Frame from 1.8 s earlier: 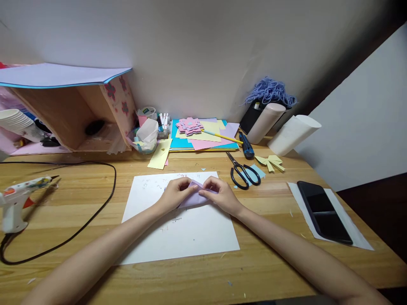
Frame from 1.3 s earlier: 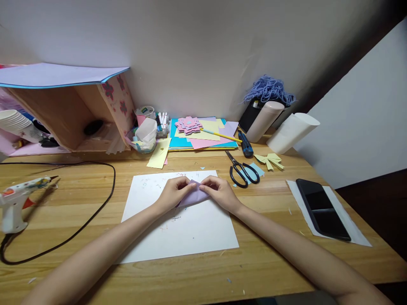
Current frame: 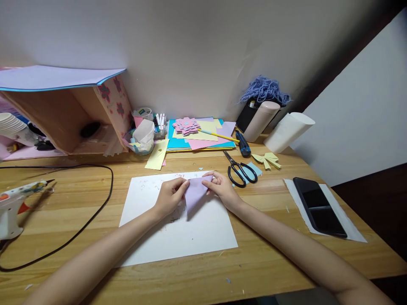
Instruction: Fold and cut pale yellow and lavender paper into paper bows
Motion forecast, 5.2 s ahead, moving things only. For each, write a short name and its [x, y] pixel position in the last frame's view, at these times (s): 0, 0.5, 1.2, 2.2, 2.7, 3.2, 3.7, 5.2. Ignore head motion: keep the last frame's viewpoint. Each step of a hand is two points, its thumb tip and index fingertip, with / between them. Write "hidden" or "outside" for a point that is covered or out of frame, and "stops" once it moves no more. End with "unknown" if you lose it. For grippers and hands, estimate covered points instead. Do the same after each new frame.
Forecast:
lavender paper square: [195, 193] [195, 191] [193, 191] [197, 181] [194, 179] [194, 180] [195, 182] [197, 178]
left hand: [189, 182]/[187, 193] [188, 181]/[183, 194] [186, 181]/[179, 194] [187, 179]/[185, 190] [183, 176]/[183, 188] [184, 177]/[180, 189] [202, 192]/[197, 199] [197, 187]/[196, 195]
right hand: [203, 183]/[203, 178] [210, 173]/[207, 184] [212, 172]/[209, 176] [197, 188]/[195, 191] [196, 197]/[198, 198] [198, 205]/[193, 199] [198, 185]/[199, 191] [200, 190]/[200, 189]

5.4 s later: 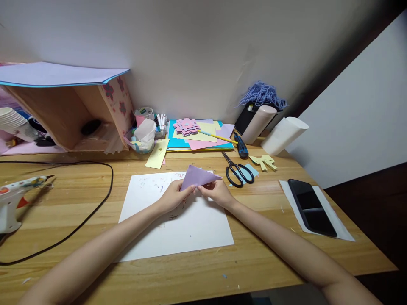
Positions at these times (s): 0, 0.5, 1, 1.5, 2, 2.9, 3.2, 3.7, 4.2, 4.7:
lavender paper square: [197, 177] [195, 176] [194, 175] [195, 179] [193, 179] [196, 173] [194, 172] [191, 173] [189, 181] [188, 181]
left hand: [196, 185]/[193, 194] [195, 186]/[192, 194] [195, 185]/[191, 194] [194, 189]/[191, 197] [191, 188]/[188, 191] [180, 177]/[178, 179] [175, 171]/[173, 173] [183, 175]/[187, 176] [189, 179]/[190, 176] [189, 180]/[189, 178]
right hand: [197, 187]/[199, 189] [198, 188]/[197, 188] [205, 177]/[207, 181] [213, 171]/[208, 169] [201, 184]/[203, 185] [204, 177]/[206, 179] [203, 178]/[203, 180] [204, 182]/[209, 186] [206, 180]/[205, 166] [203, 188]/[198, 188]

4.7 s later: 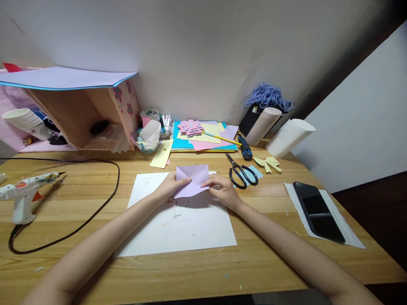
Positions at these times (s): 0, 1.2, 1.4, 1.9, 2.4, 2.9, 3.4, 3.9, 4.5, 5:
lavender paper square: [192, 180] [198, 183] [198, 184] [197, 184] [198, 193] [198, 188] stops
left hand: [192, 179]/[193, 178] [195, 182]/[195, 185] [195, 181]/[193, 187] [194, 179]/[191, 187] [197, 191]/[189, 197] [197, 183]/[195, 193] [194, 181]/[192, 192] [193, 182]/[193, 192] stops
right hand: [207, 188]/[202, 188] [208, 177]/[209, 169] [207, 178]/[208, 177] [207, 177]/[208, 179] [204, 181]/[205, 182] [205, 179]/[202, 180] [199, 186]/[200, 193] [203, 180]/[203, 192] [199, 192]/[200, 198] [213, 175]/[211, 177]

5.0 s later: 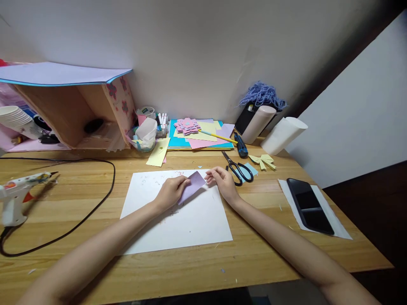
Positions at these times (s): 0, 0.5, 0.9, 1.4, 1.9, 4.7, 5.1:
lavender paper square: [192, 186] [198, 172] [194, 177] [198, 172] [197, 176] [197, 170] [197, 170]
left hand: [189, 181]/[191, 187] [195, 181]/[195, 181] [193, 185]/[191, 190] [182, 175]/[180, 178] [194, 181]/[191, 186] unknown
right hand: [210, 172]/[207, 174] [205, 173]/[206, 174] [200, 178]/[201, 180] [205, 173]/[205, 177] [196, 187]/[196, 185] [207, 173]/[214, 176] [209, 173]/[216, 175]

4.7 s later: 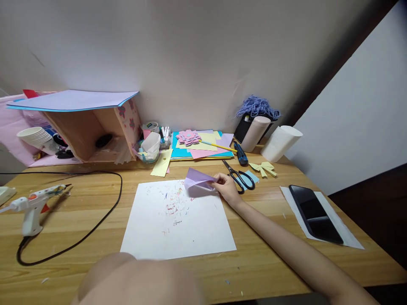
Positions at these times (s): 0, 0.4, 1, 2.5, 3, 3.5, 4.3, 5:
lavender paper square: [199, 180] [199, 179] [187, 188] [195, 189] [196, 190] [196, 195] [196, 202] [196, 204]
right hand: [209, 182]/[216, 185] [210, 181]/[217, 184] [202, 193]/[208, 189] [204, 189]/[207, 192] [204, 188]/[207, 181] [204, 189]/[207, 190] [202, 192]/[203, 193] [201, 193]/[201, 195]

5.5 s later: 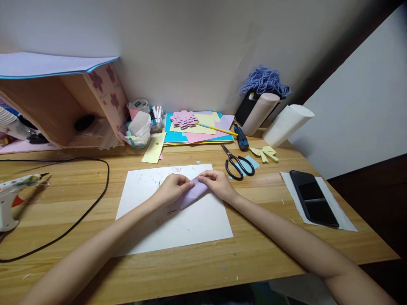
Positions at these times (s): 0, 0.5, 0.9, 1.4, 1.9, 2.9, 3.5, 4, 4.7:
lavender paper square: [191, 192] [195, 186] [193, 180] [192, 180] [192, 182] [193, 188] [190, 174] stops
left hand: [195, 184]/[190, 193] [191, 179]/[191, 187] [186, 177]/[189, 182] [187, 176]/[188, 181] [187, 176]/[189, 181] [192, 180]/[192, 187] [196, 180]/[193, 187] [191, 174]/[193, 186] [194, 180]/[190, 185]
right hand: [198, 178]/[197, 181] [200, 174]/[199, 177] [190, 187]/[192, 190] [196, 178]/[196, 189] [194, 187]/[194, 193] [199, 180]/[202, 183] [202, 174]/[204, 176] [203, 171]/[206, 174] [203, 171]/[202, 173]

